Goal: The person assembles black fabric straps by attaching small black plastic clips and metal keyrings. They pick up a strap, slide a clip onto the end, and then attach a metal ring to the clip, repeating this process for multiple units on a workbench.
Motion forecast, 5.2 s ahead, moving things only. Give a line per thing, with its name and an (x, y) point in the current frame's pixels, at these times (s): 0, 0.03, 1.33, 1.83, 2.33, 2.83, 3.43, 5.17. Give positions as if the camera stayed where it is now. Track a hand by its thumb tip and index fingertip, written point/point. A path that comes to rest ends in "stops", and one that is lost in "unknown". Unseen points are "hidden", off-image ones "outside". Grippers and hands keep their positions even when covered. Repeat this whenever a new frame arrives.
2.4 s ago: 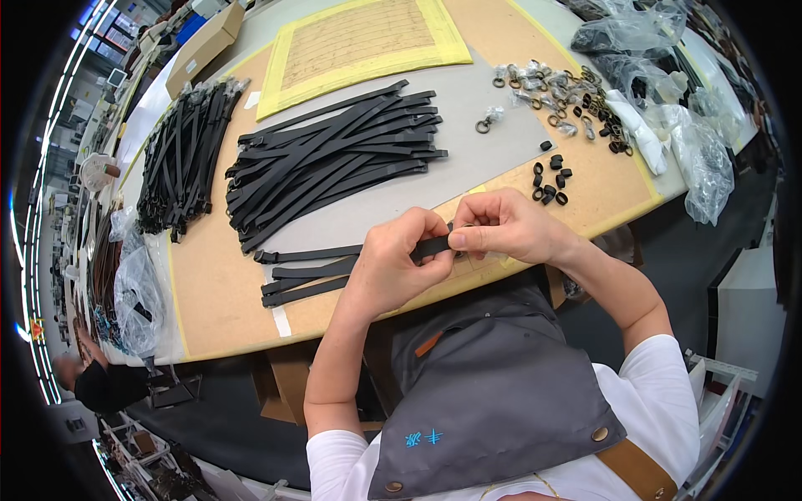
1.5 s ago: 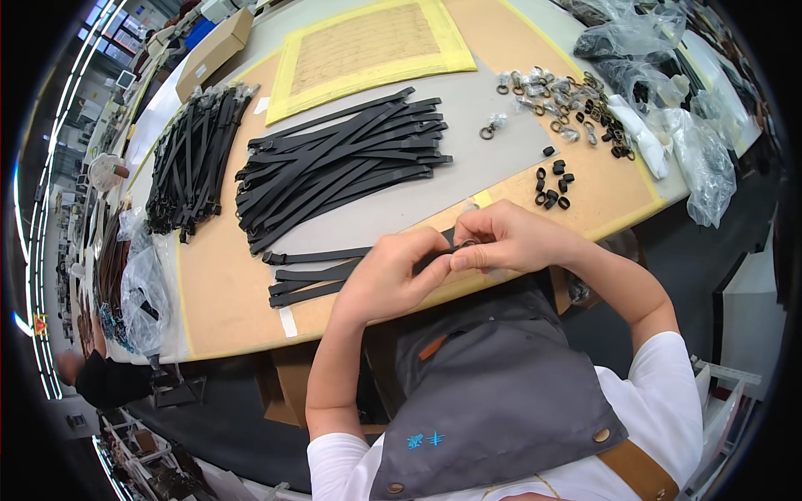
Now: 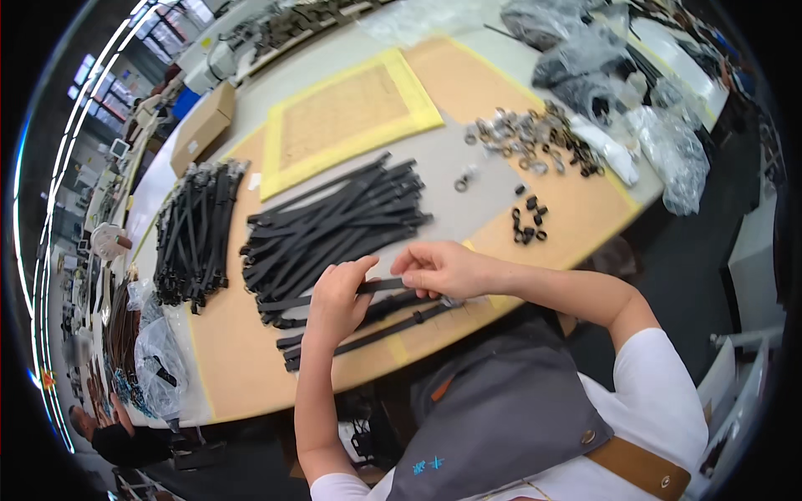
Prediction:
black strap with buckle: (336, 294) (343, 298) (383, 294) (377, 300) (366, 294) (368, 303) (363, 325) (367, 328)
small black loop clip: hidden hidden (462, 253) (434, 279) hidden hidden hidden hidden
metal ring with wrapped clasp: (465, 179) (465, 179) (465, 179) (465, 179) (455, 214) (442, 266) hidden (461, 290)
left hand: (365, 281)/(367, 255) (386, 290)/(386, 263) (433, 277)/(429, 257) (442, 288)/(440, 259) (412, 269)/(406, 250) (425, 282)/(415, 265) (438, 303)/(429, 291) (444, 316)/(435, 301)
right hand: (395, 272)/(392, 271) (406, 277)/(402, 275) (473, 259)/(455, 241) (449, 256)/(437, 242) (463, 217)/(454, 205) (452, 260)/(440, 252) (436, 295)/(439, 300) (441, 303)/(449, 307)

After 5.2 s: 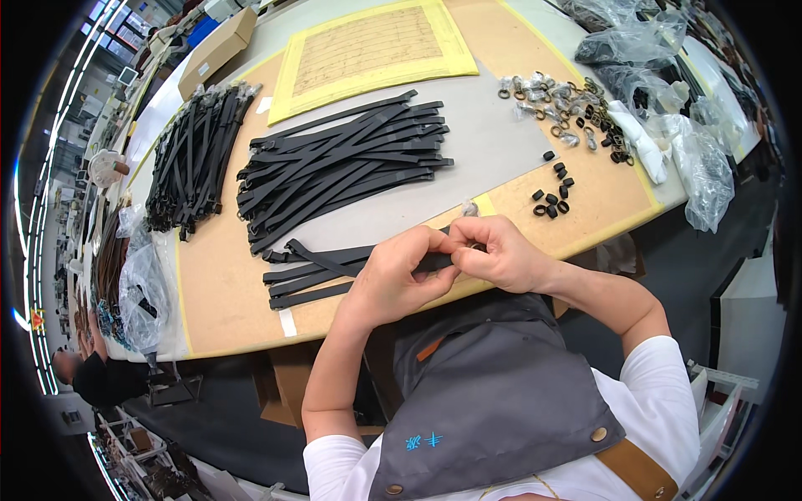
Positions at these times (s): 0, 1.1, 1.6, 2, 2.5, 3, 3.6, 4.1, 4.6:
black strap with buckle: (368, 269) (359, 256) (409, 244) (409, 244) (409, 244) hidden hidden hidden hidden
black strap with buckle: hidden hidden (321, 186) (363, 203) (326, 176) (379, 219) (377, 237) (379, 242) (373, 236)
small black loop clip: hidden hidden hidden hidden (495, 171) (480, 192) (478, 206) (440, 213) hidden
metal ring with wrapped clasp: (474, 245) (468, 221) hidden hidden hidden hidden hidden hidden hidden
left hand: (453, 270)/(446, 252) (339, 258)/(336, 254) (347, 215)/(336, 183) (400, 198)/(390, 175) (364, 176)/(344, 157) (440, 205)/(431, 190) (438, 221)/(432, 212) (447, 223)/(441, 199) (424, 220)/(425, 201)
right hand: (452, 256)/(460, 261) (401, 137)/(413, 145) (371, 173)/(374, 170) (539, 153)/(549, 141) (498, 177)/(493, 168) (487, 194)/(475, 193) (483, 203)/(475, 200) (456, 205)/(446, 199) (509, 87)/(504, 87)

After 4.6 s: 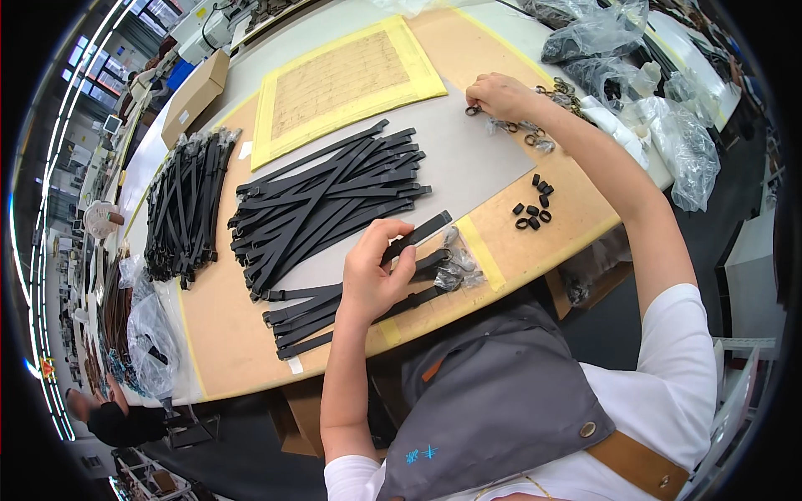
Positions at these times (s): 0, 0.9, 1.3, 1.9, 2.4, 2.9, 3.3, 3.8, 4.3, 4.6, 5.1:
black strap with buckle: (361, 272) (355, 278) (362, 285) (353, 289) (352, 288) (354, 288) (356, 288) (351, 288) (352, 315) (351, 288) (353, 283)
metal ring with wrapped clasp: (472, 106) (435, 222) (444, 257) hidden hidden hidden (459, 264) (452, 270) (446, 308) (454, 282) (462, 247)
left hand: (408, 250)/(407, 232) (414, 247)/(403, 231) (430, 274)/(423, 256) (438, 286)/(428, 269) (432, 291)/(421, 277) (434, 290)/(427, 278) (438, 289)/(434, 269) (423, 292)/(420, 282) (415, 320)/(413, 323) (391, 292)/(391, 284) (376, 286)/(373, 275)
right hand: (480, 100)/(475, 101) (442, 236)/(436, 221) (452, 252)/(435, 245) (441, 277)/(446, 279) (439, 279)/(447, 283) (439, 281)/(451, 282) (442, 283)/(441, 282) (432, 290)/(441, 288) (422, 333)/(429, 330) (444, 283)/(461, 285) (342, 167)/(340, 162)

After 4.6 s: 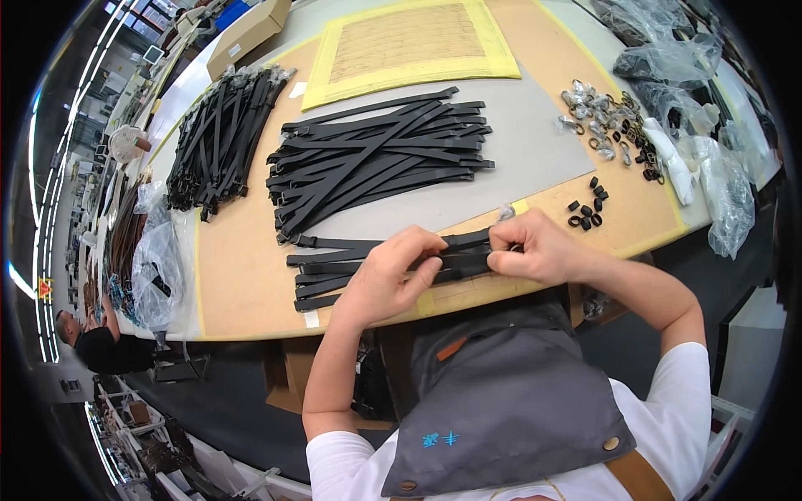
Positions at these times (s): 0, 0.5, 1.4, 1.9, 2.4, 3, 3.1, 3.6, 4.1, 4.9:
black strap with buckle: (363, 163) (346, 172) (414, 244) (423, 243) (420, 235) (422, 231) (423, 231) (398, 238) (367, 238) (380, 241)
small black loop clip: hidden hidden hidden (520, 204) (506, 214) (490, 205) (481, 204) hidden hidden hidden
metal ring with wrapped clasp: (500, 264) (511, 231) hidden hidden hidden hidden hidden hidden hidden hidden
metal ring with wrapped clasp: (570, 125) (570, 125) (570, 125) (570, 125) (570, 125) (570, 125) (570, 125) (562, 108) (468, 199) (487, 194)
left hand: (436, 261)/(437, 252) (415, 252)/(415, 241) (476, 244)/(471, 225) (474, 238)/(477, 217) (472, 230)/(476, 210) (472, 220)/(475, 201) (471, 219)/(474, 193) (467, 224)/(464, 208) (418, 204)/(413, 183) (447, 222)/(439, 200)
right hand: (493, 262)/(509, 267) (400, 126)/(398, 120) (572, 205)/(566, 197) (529, 191)/(509, 191) (520, 202)/(500, 196) (505, 207)/(507, 197) (491, 213)/(497, 202) (567, 115)/(559, 103) (500, 147)/(491, 143) (478, 214)/(496, 193)

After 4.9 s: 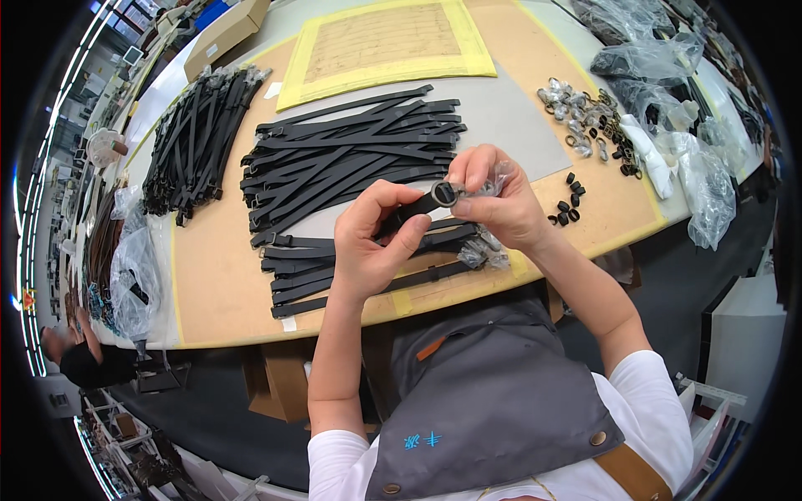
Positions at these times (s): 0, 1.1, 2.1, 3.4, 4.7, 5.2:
black strap with buckle: (357, 238) (369, 245) (374, 244) (365, 247) (370, 244) (385, 244)
metal ring with wrapped clasp: (466, 189) (481, 258) (493, 263) (479, 293) (481, 281) (483, 280)
left hand: (425, 219)/(416, 197) (456, 251)/(450, 230) (456, 256)/(449, 240) (437, 283)/(444, 236) (441, 267)/(432, 278) (450, 265)/(433, 274)
right hand: (457, 211)/(474, 188) (458, 241)/(461, 246) (465, 245)/(474, 252) (437, 259)/(442, 271) (459, 270)/(459, 279) (459, 271)/(457, 280)

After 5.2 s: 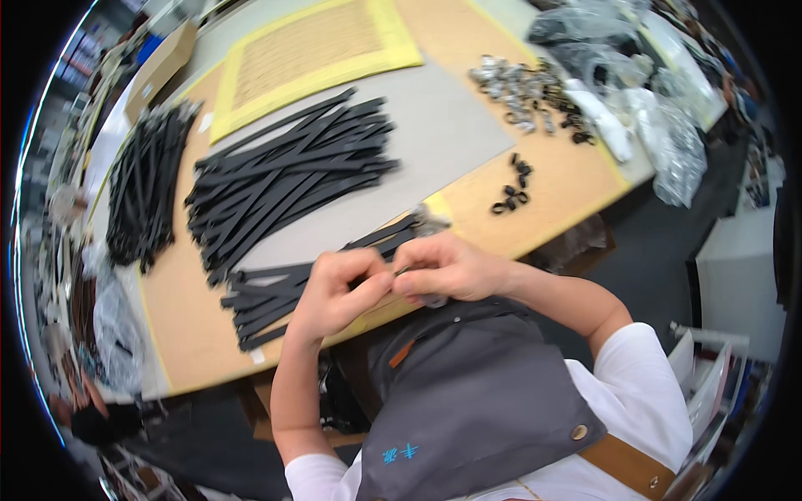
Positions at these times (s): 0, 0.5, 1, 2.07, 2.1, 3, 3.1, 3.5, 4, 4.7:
black strap with buckle: (320, 269) (374, 272) (367, 281) (344, 290) (344, 290) (305, 281) (299, 282) hidden hidden hidden
bundle of black straps with rings: (320, 288) (320, 288) (320, 288) (320, 288) (320, 288) (329, 287) (323, 288) (208, 213) (166, 180) (158, 160)
metal ring with wrapped clasp: (424, 291) (490, 261) (487, 271) (470, 302) (470, 302) (443, 278) hidden hidden hidden hidden
left hand: (389, 279)/(375, 289) (446, 280)/(443, 258) (430, 289)/(425, 266) (399, 305)/(399, 284) (397, 304)/(397, 285) (343, 309)/(317, 262) (329, 308)/(304, 259) (182, 290)/(169, 263) (165, 204)/(150, 214) (184, 190)/(189, 161)
right hand: (398, 284)/(401, 292) (469, 268)/(474, 273) (473, 274)/(462, 279) (444, 279)/(441, 307) (445, 277)/(441, 306) (407, 270)/(408, 250) (415, 269)/(412, 251) (248, 139)/(233, 132) (287, 90)/(294, 82) (348, 127)/(358, 130)

